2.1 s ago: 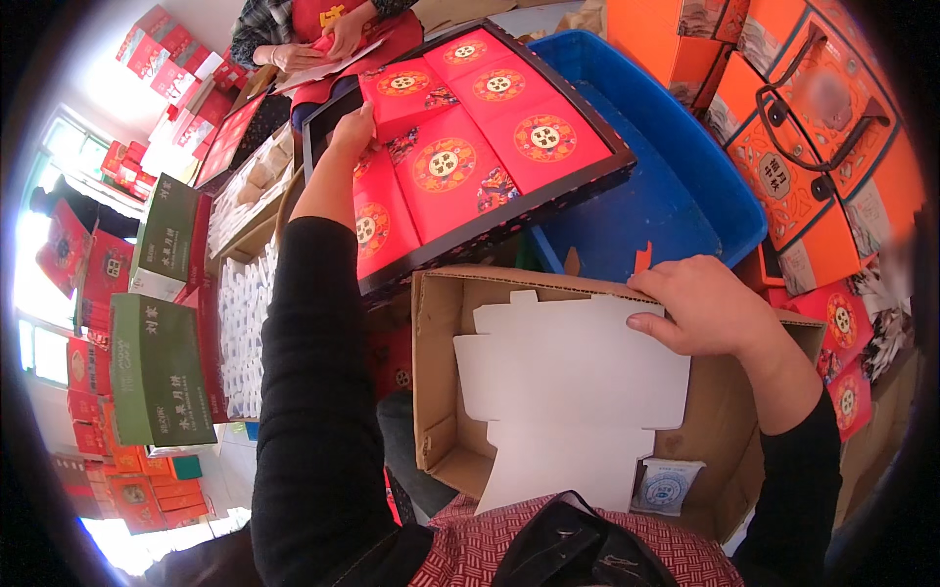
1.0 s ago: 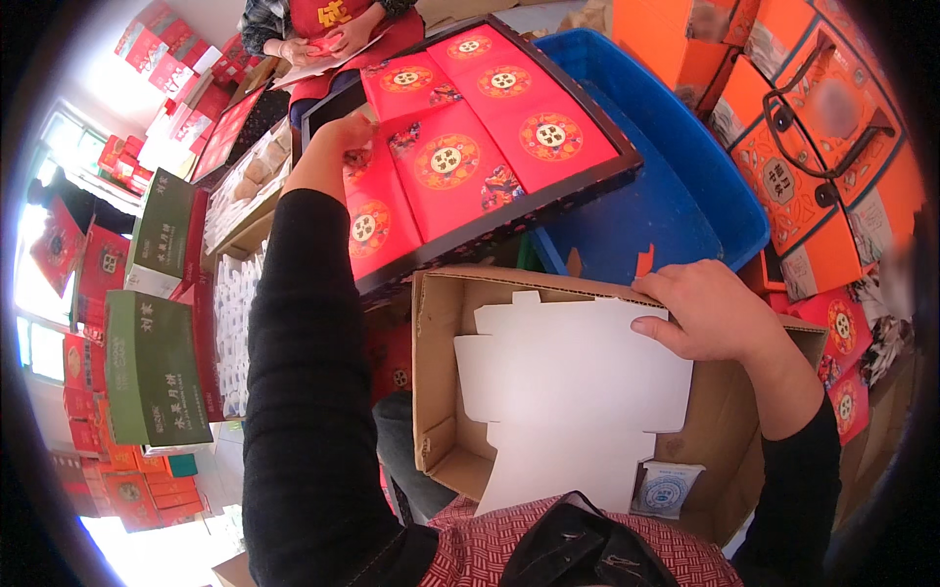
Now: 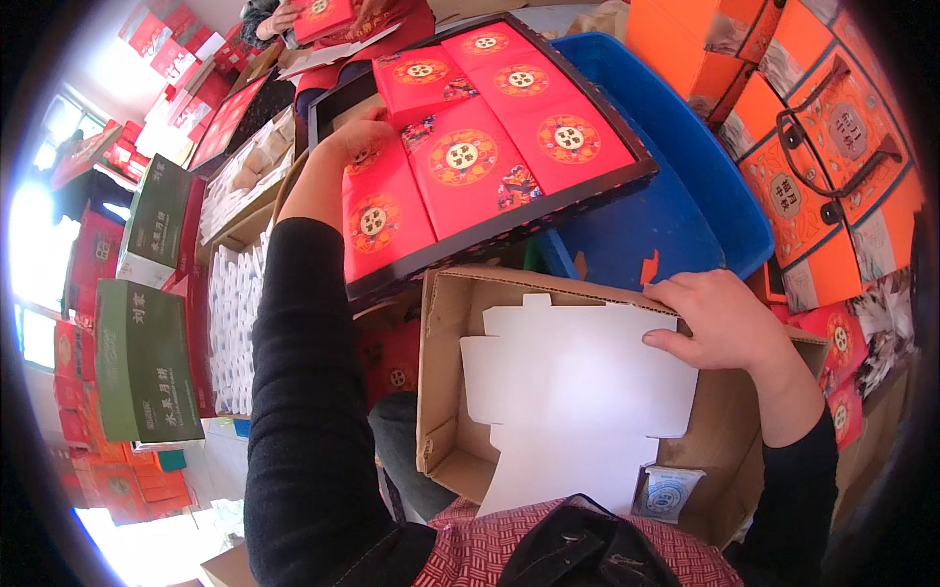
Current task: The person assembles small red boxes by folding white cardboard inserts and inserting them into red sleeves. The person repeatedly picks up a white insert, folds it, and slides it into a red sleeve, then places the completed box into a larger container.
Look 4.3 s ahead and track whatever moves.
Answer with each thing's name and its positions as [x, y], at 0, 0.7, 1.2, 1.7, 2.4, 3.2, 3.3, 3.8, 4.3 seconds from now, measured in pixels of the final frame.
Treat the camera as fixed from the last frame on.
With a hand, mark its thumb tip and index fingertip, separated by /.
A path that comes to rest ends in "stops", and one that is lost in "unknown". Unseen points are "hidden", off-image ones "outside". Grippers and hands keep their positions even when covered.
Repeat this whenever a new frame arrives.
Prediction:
left hand: [397, 128]/[403, 112] [417, 133]/[386, 112] [406, 138]/[387, 117] [425, 144]/[410, 140] [486, 500]/[496, 472] [501, 553]/[510, 521] [498, 552]/[506, 519] [490, 547]/[494, 522] [490, 530]/[492, 520]
right hand: [651, 339]/[657, 302] [649, 340]/[656, 300] [647, 338]/[658, 302] [650, 340]/[661, 307] [657, 476]/[648, 455] [560, 557]/[576, 537] [553, 562]/[572, 540] [557, 559]/[576, 533] [562, 552]/[575, 534]

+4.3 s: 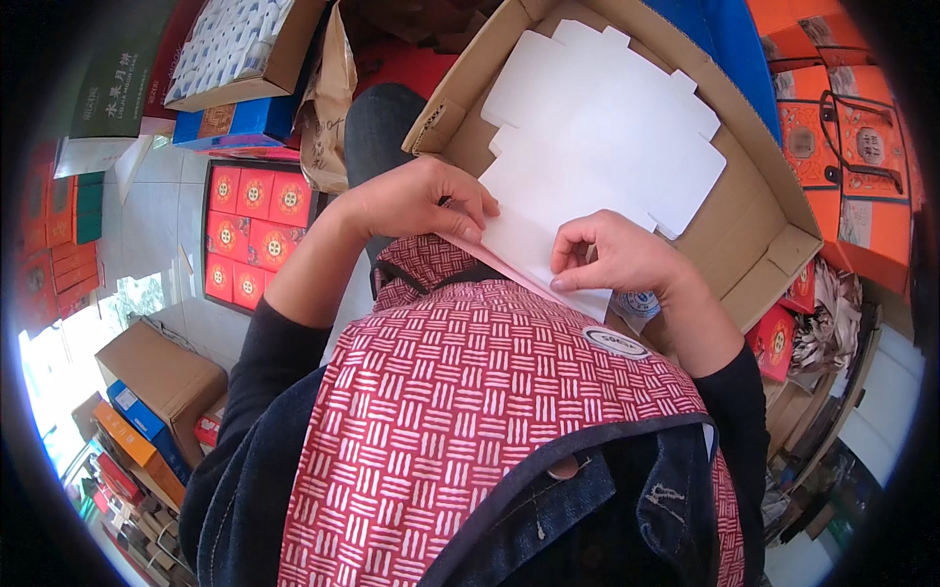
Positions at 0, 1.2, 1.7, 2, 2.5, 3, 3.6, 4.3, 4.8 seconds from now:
red and white folding box blank: [585, 161] [593, 162] [595, 157] [593, 160] [589, 163] [580, 184] [575, 190] [578, 214] [564, 216]
left hand: [472, 237]/[477, 227] [527, 228]/[562, 190] [530, 224]/[560, 204] [530, 229]/[558, 215] [515, 237]/[544, 223] [475, 245]/[490, 228] [457, 244]/[456, 238] [545, 236]/[526, 95] [519, 220]/[513, 192]
right hand: [552, 292]/[566, 278] [601, 223]/[597, 237] [590, 257]/[608, 248] [578, 268]/[602, 257] [593, 290]/[622, 279] [578, 291]/[585, 293] [565, 300]/[576, 298] [678, 256]/[674, 259] [623, 261]/[641, 251]

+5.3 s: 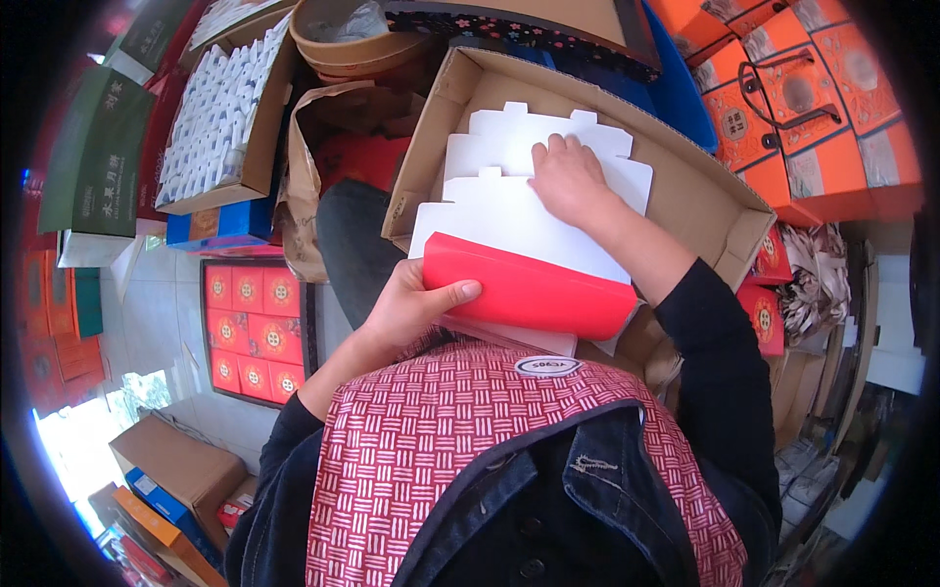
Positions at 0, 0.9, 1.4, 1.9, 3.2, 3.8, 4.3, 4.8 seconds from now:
red and white folding box blank: [529, 264] [546, 292] [548, 291] [543, 294] [527, 298] [517, 304] [516, 289] [519, 156]
left hand: [476, 281]/[480, 268] [513, 278]/[503, 265] [504, 285]/[498, 272] [495, 271]/[496, 261] [467, 252]/[480, 253] [461, 252]/[476, 253] [448, 235]/[464, 233] [491, 139]/[463, 71]
right hand: [538, 172]/[547, 163] [502, 249]/[515, 252] [532, 230]/[504, 210] [525, 241]/[498, 227] [520, 252]/[495, 235] [517, 266]/[491, 246] [588, 298]/[533, 212] [591, 223]/[575, 165]

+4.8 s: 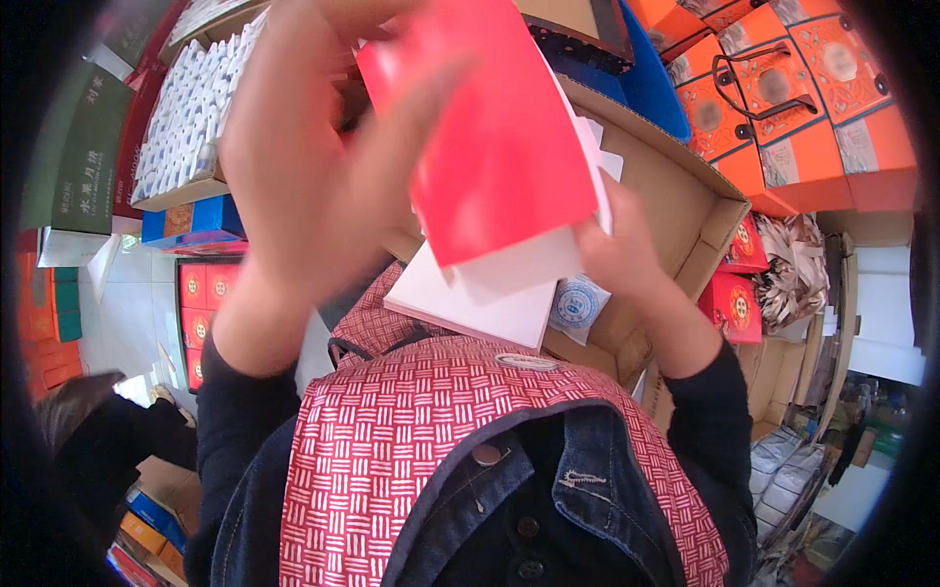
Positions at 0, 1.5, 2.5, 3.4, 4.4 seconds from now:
red and white folding box blank: [492, 139] [389, 215] [387, 213] [386, 224] [383, 230]
left hand: [463, 106]/[437, 44] [431, 246]/[429, 225] [443, 253]/[436, 233] [453, 260]/[441, 233] [441, 261]/[443, 247]
right hand: [565, 204]/[548, 147] [453, 211]/[431, 214] [458, 233]/[443, 208] [460, 227]/[450, 227] [451, 238]/[445, 232]

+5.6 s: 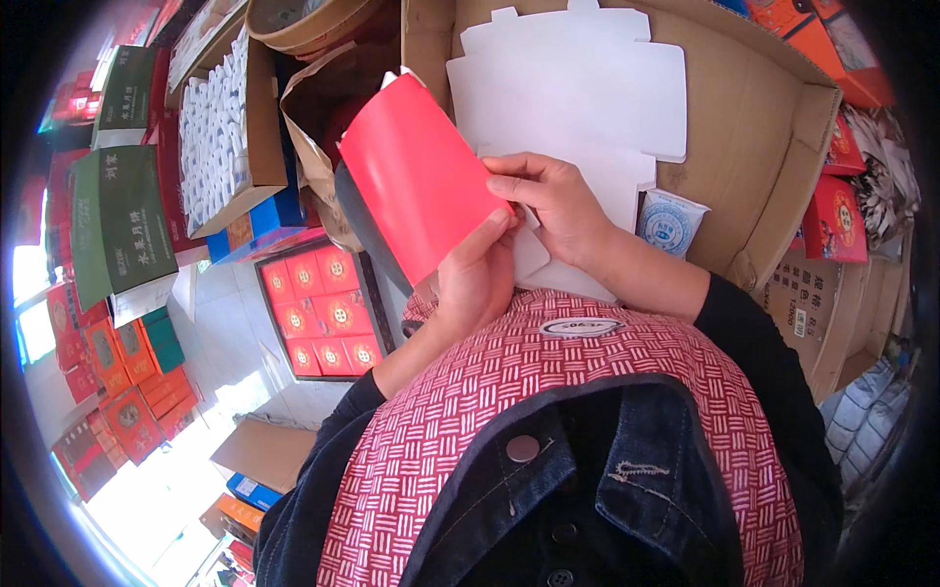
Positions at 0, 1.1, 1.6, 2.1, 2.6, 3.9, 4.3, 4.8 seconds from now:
red and white folding box blank: [423, 179] [521, 126] [544, 118] [550, 125] [558, 145] [606, 172] [598, 161] [587, 156]
left hand: [500, 213]/[495, 188] [470, 103]/[401, 41] [471, 32]/[483, 17] [474, 30]/[487, 24] [489, 36]/[512, 45] [588, 111]/[525, 12] [568, 91]/[526, 58] [550, 79]/[510, 61]
right hand: [493, 181]/[481, 167] [570, 81]/[583, 9] [604, 10]/[567, 20] [620, 8]/[588, 23] [606, 23]/[594, 43] [583, 61]/[544, 52] [593, 12]/[579, 20] [631, 60]/[611, 48]

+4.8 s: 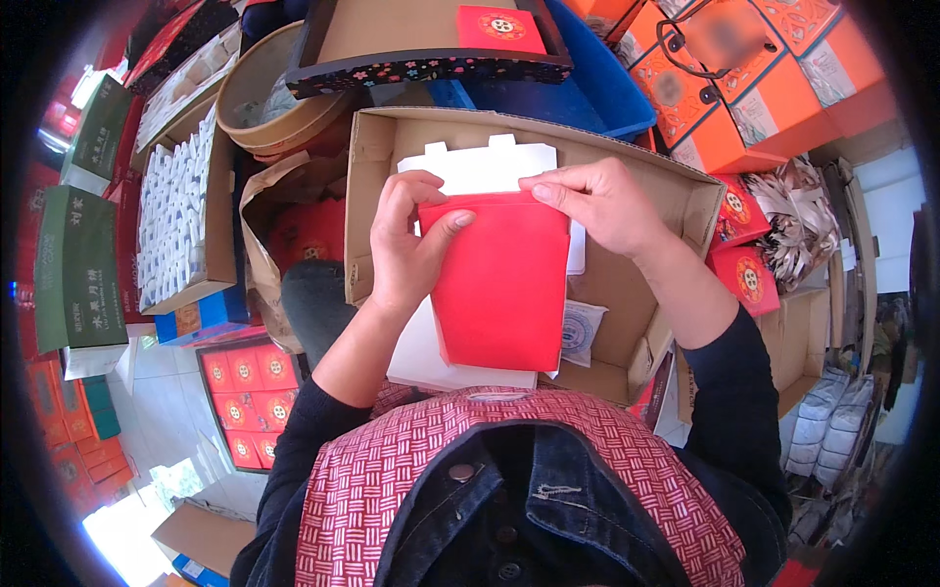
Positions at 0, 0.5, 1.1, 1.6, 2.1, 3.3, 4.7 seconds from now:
red and white folding box blank: [499, 282] [479, 279] [452, 289] [436, 287] [477, 335] [424, 297] [461, 265]
left hand: [471, 217]/[439, 202] [462, 226]/[431, 190] [444, 239]/[461, 173] [416, 238]/[439, 178] [414, 283]/[408, 244] [330, 292]/[327, 276] [411, 234]/[389, 195]
right hand: [538, 197]/[523, 185] [509, 219]/[516, 154] [490, 182]/[456, 204] [471, 237]/[469, 221] [441, 267]/[436, 266] [582, 308]/[593, 276] [497, 238]/[520, 175]

